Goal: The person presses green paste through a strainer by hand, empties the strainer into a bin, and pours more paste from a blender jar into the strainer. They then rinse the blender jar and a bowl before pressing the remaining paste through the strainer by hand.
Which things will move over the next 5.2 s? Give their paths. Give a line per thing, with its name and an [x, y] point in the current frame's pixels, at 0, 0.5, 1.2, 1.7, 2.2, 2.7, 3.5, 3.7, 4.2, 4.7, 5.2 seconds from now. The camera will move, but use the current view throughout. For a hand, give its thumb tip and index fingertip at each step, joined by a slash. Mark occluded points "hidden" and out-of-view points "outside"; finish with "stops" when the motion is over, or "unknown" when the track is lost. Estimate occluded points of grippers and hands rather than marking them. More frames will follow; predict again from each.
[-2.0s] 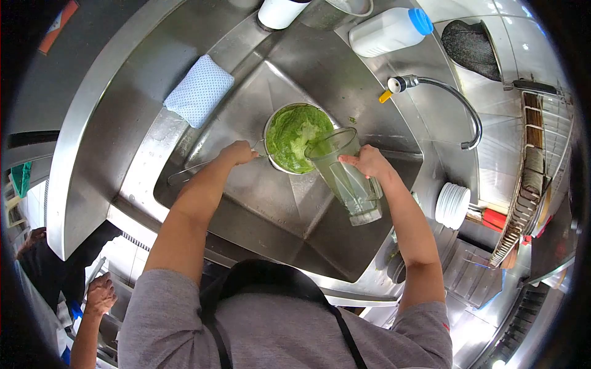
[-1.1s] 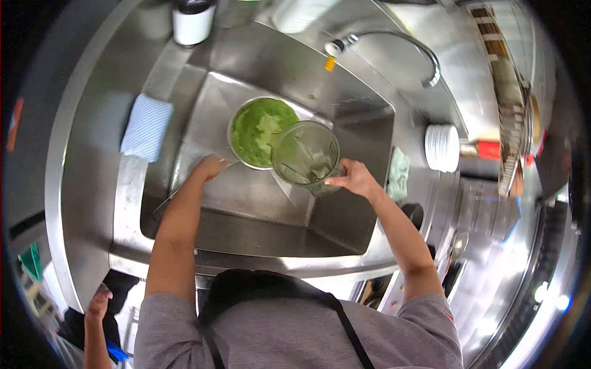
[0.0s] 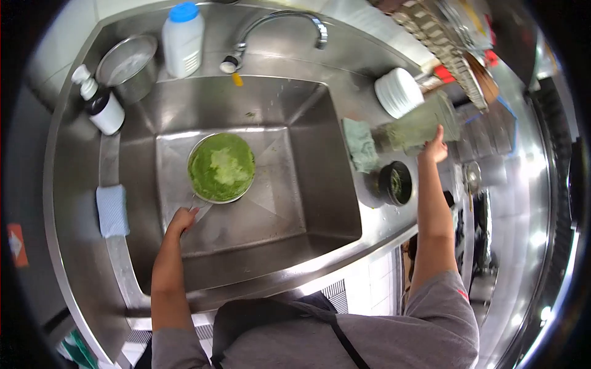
right hand: [441, 125]/[434, 138] [297, 152]/[300, 140] [223, 155]/[227, 131] [208, 169]/[211, 146] [215, 175]/[213, 158] [214, 159]/[216, 146] [215, 164]/[216, 149] [216, 172]/[216, 158] [223, 172]/[221, 159] stops

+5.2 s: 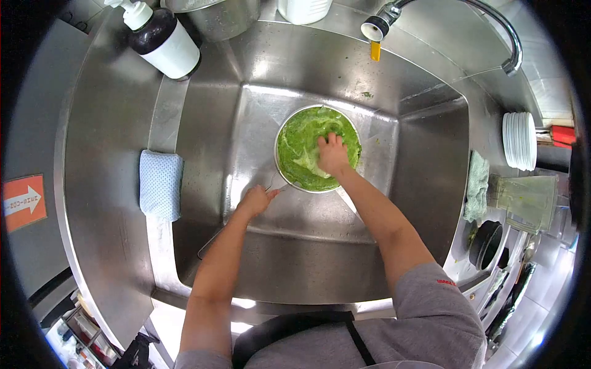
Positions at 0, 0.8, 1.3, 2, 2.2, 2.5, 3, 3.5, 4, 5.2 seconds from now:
right hand: [324, 158]/[321, 143] [320, 161]/[315, 149] [322, 158]/[319, 143] [321, 160]/[318, 146] [321, 161]/[320, 146] [316, 168]/[311, 154] [316, 172]/[310, 157] [326, 163]/[321, 154] [319, 139]/[323, 127] [322, 160]/[321, 142]

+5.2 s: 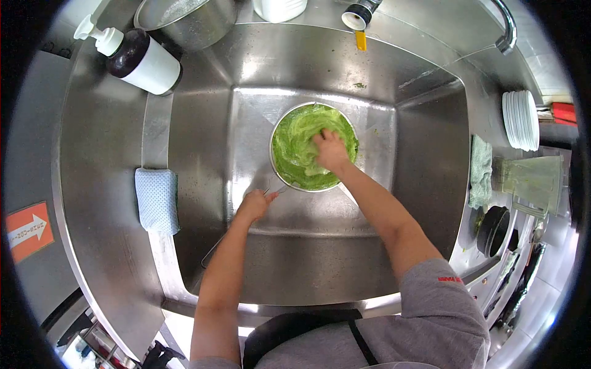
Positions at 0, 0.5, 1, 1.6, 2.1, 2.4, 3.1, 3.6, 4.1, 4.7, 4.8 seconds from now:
right hand: [319, 157]/[316, 139] [316, 155]/[316, 139] [315, 162]/[311, 145] [314, 165]/[311, 148] [313, 168]/[307, 159] [317, 136]/[304, 132] [330, 136]/[326, 124] [324, 133]/[332, 120] [285, 127]/[296, 121] [308, 156]/[310, 136] [309, 172]/[303, 153]

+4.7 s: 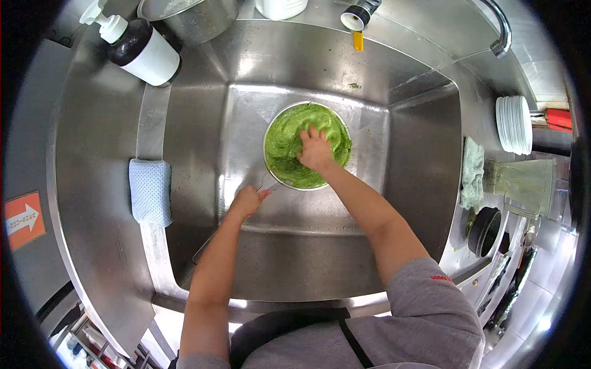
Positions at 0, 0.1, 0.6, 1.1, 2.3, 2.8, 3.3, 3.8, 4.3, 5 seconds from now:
right hand: [301, 154]/[303, 134] [302, 169]/[296, 150] [306, 167]/[300, 148] [309, 163]/[304, 145] [305, 159]/[305, 140] [309, 156]/[312, 139] [305, 154]/[303, 148] [315, 160]/[312, 157] [278, 145]/[285, 133] [301, 154]/[299, 149]

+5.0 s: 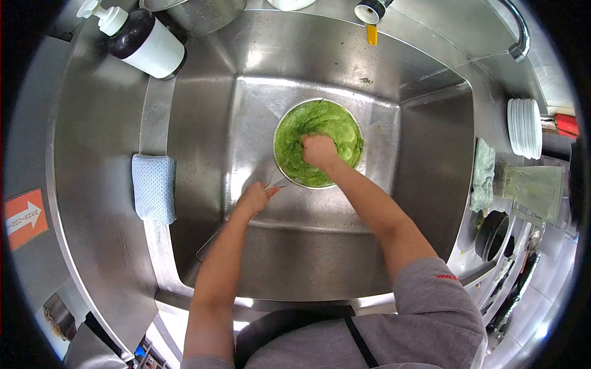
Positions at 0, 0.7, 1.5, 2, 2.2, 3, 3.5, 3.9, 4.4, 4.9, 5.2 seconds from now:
right hand: [311, 149]/[308, 143] [302, 149]/[305, 134] [326, 134]/[325, 127] [324, 122]/[329, 117] [313, 140]/[325, 132] [315, 148]/[314, 149] [312, 121]/[320, 109] [306, 153]/[304, 139] [317, 146]/[315, 143] [322, 140]/[329, 126] [305, 150]/[320, 136]

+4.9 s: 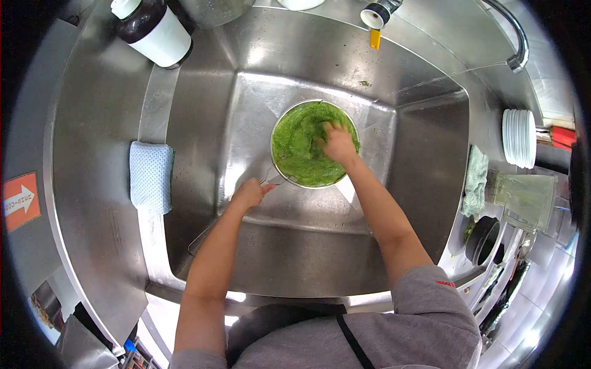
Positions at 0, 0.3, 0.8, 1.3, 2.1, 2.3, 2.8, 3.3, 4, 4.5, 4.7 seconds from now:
right hand: [318, 139]/[326, 125] [301, 148]/[317, 136] [315, 150]/[314, 147] [295, 139]/[301, 122] [314, 153]/[318, 131] [312, 160]/[312, 138] [310, 161]/[309, 141] [309, 158]/[308, 139] [309, 161]/[309, 142] [312, 154]/[314, 137] [313, 156]/[307, 144]

